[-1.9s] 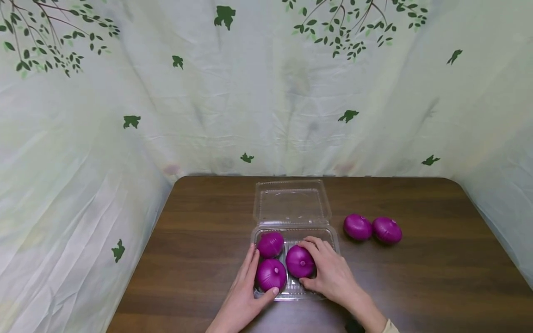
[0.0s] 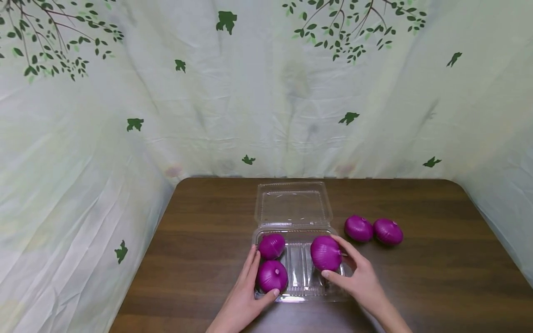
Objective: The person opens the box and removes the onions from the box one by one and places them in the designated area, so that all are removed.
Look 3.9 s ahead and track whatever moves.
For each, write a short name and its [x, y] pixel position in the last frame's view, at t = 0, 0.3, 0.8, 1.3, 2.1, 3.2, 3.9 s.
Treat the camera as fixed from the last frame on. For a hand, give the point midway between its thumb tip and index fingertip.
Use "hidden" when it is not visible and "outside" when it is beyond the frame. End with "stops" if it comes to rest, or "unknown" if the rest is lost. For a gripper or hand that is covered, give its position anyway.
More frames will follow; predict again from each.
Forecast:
purple onion: [326, 253] [338, 251] [356, 251] [377, 246] [404, 239] [424, 237] [421, 233]
right hand: [320, 253] [331, 251] [349, 251] [370, 246] [398, 238] [420, 234] [416, 230]

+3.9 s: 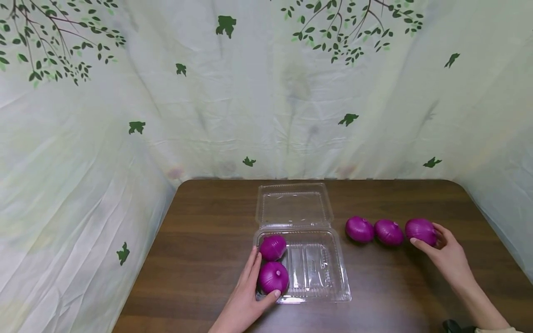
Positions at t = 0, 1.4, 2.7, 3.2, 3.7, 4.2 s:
right hand: [416, 231] [417, 235] [370, 243] [340, 251] [312, 257] [290, 263]

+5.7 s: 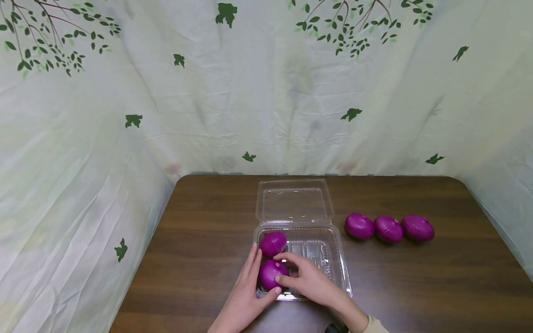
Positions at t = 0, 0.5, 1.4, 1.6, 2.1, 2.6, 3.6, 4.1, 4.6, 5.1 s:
purple onion: [274, 275] [274, 277] [291, 272] [298, 271] [319, 263] [338, 258] [356, 254] [360, 262] [356, 263] [354, 260]
right hand: [265, 268] [262, 271] [279, 268] [288, 267] [312, 257] [332, 253] [349, 250] [347, 256] [343, 257] [342, 255]

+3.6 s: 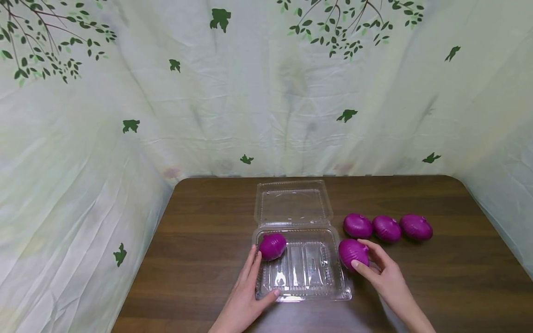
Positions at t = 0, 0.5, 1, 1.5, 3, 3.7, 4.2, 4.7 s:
right hand: [347, 250] [345, 257] [341, 258] [340, 256] [293, 263] [281, 257] [269, 248] [264, 248]

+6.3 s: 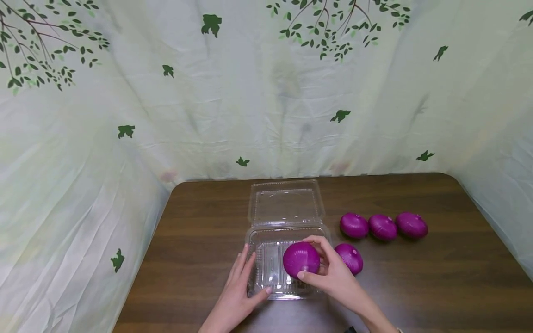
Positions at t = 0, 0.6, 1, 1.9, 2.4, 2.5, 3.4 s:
purple onion: [301, 261] [362, 259] [380, 256] [385, 259] [384, 260] [382, 260] [376, 255]
right hand: [292, 257] [348, 252] [366, 248] [374, 251] [369, 254] stops

